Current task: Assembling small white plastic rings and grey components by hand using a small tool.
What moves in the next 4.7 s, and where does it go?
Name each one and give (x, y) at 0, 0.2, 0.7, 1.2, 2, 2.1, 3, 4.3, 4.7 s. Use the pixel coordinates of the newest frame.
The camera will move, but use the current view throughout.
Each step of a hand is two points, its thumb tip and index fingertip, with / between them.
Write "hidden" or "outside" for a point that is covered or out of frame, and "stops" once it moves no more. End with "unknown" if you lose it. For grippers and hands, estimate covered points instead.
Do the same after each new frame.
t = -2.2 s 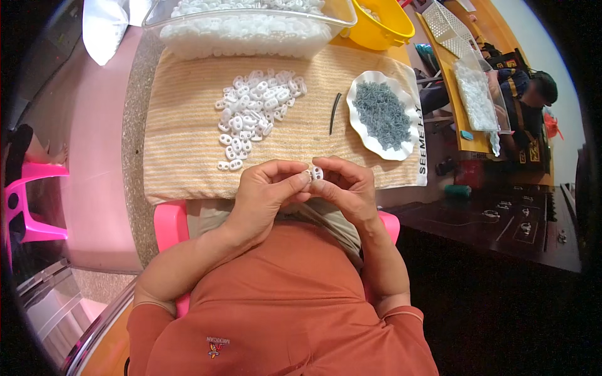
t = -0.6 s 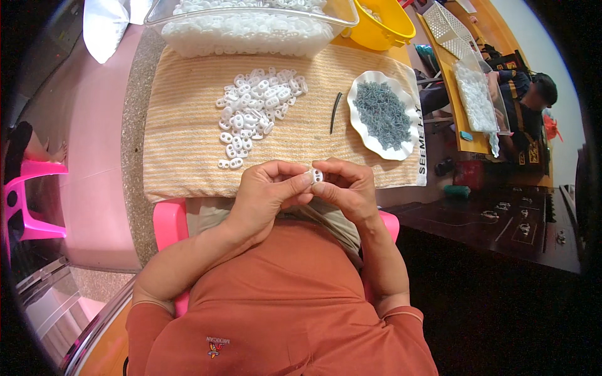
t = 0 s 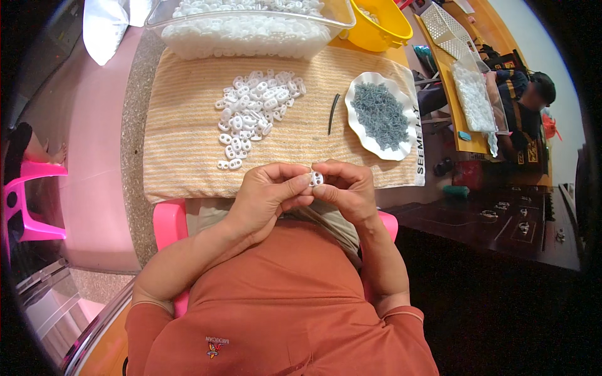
left hand: (303, 176)/(306, 173) (304, 177)/(307, 174) (308, 177)/(307, 177) (309, 186)/(308, 188) (307, 181)/(307, 184) (307, 181)/(304, 187) (307, 180)/(303, 187) (306, 177)/(310, 183) (308, 181)/(308, 186)

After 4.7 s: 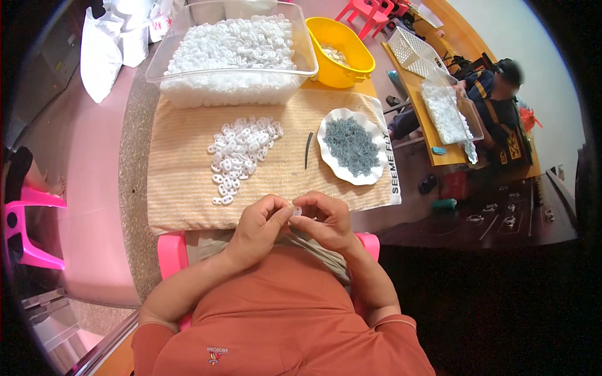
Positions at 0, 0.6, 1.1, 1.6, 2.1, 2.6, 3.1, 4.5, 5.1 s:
white plastic two-hole toggle: (296, 211) (362, 79) hidden hidden hidden hidden hidden hidden hidden
left hand: (290, 209)/(291, 214) (286, 204)/(286, 207) (289, 206)/(288, 207) (292, 210)/(290, 209) (291, 208)/(290, 207) (268, 190)/(268, 173) (277, 202)/(279, 183) (276, 195)/(278, 186) (273, 193)/(275, 185)
right hand: (294, 220)/(296, 206) (362, 80)/(361, 76) (338, 103)/(338, 97) (284, 153)/(280, 144) (277, 147)/(277, 141) (277, 182)/(277, 178) (275, 194)/(278, 194) (338, 178)/(345, 166) (301, 178)/(296, 171)

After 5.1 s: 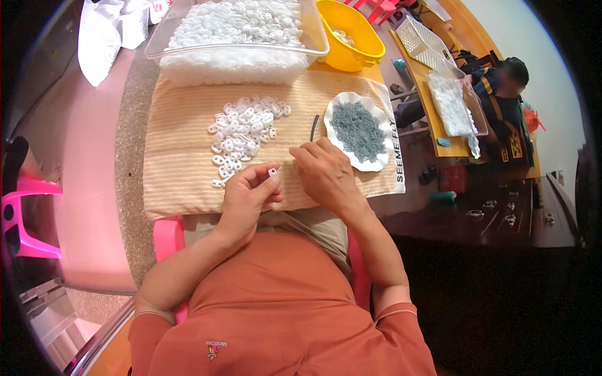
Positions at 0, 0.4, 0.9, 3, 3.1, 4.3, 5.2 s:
right hand: (305, 161)/(300, 154) (303, 162)/(301, 158) (307, 164)/(301, 157) (297, 175)/(293, 173) (296, 175)/(293, 173) (293, 178)/(289, 177) (293, 177)/(288, 177)

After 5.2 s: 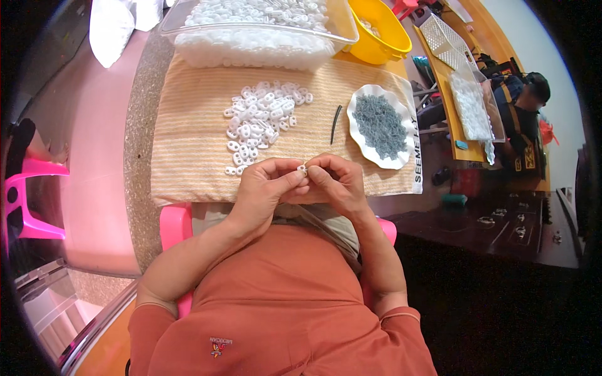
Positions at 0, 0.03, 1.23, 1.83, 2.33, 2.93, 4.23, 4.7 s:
white plastic two-hole housing: hidden hidden (293, 108) (312, 135) (305, 155) (301, 165) stops
right hand: (312, 170)/(306, 169) (312, 170)/(306, 169) (299, 115)/(300, 108) (315, 136)/(316, 139) (314, 159)/(309, 153) (310, 167)/(302, 160) (310, 168)/(303, 157) (313, 167)/(307, 155)

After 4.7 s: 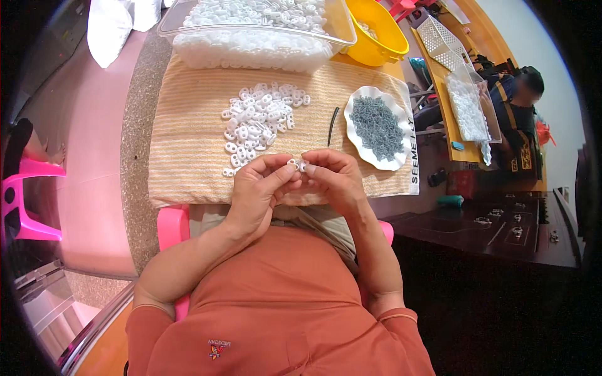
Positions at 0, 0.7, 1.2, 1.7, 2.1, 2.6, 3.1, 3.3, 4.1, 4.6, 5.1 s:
small white plastic ring insert: (293, 163) (292, 163) (292, 163) (294, 166) (295, 167) (298, 170) (298, 171) (298, 171) (300, 173) stops
left hand: (288, 167)/(291, 159) (289, 167)/(291, 159) (288, 167)/(291, 159) (290, 168)/(292, 160) (291, 169)/(293, 163) (294, 173)/(296, 166) (296, 173)/(299, 166) (296, 171)/(300, 167) (298, 175)/(301, 171) stops
right hand: (311, 168)/(304, 157) (305, 170)/(298, 161) (306, 172)/(299, 157) (311, 169)/(304, 155) (314, 170)/(307, 155) (313, 172)/(306, 157) (311, 176)/(304, 163) (310, 177)/(303, 164) (312, 180)/(303, 164) stops

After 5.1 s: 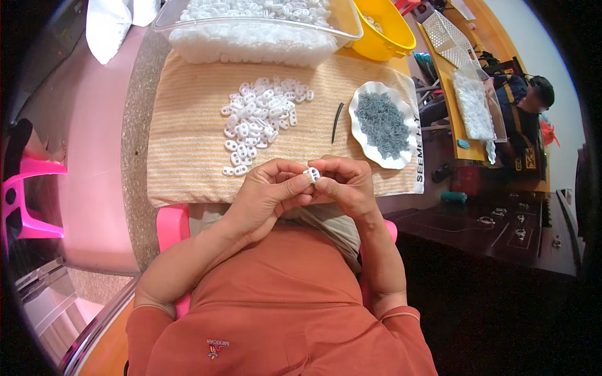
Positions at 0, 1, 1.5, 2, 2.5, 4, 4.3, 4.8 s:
white plastic two-hole housing: (313, 174) (311, 178) (323, 160) (396, 44) hidden hidden hidden hidden
left hand: (303, 178)/(305, 171) (306, 181)/(305, 181) (298, 167)/(302, 171) (301, 173)/(303, 175) (301, 171)/(304, 174) (291, 163)/(296, 163) stops
right hand: (318, 183)/(309, 165) (313, 189)/(307, 174) (322, 167)/(321, 157) (396, 52)/(395, 46) (342, 96)/(341, 90) (305, 165)/(302, 160) (308, 174)/(301, 167) (301, 173)/(306, 167)

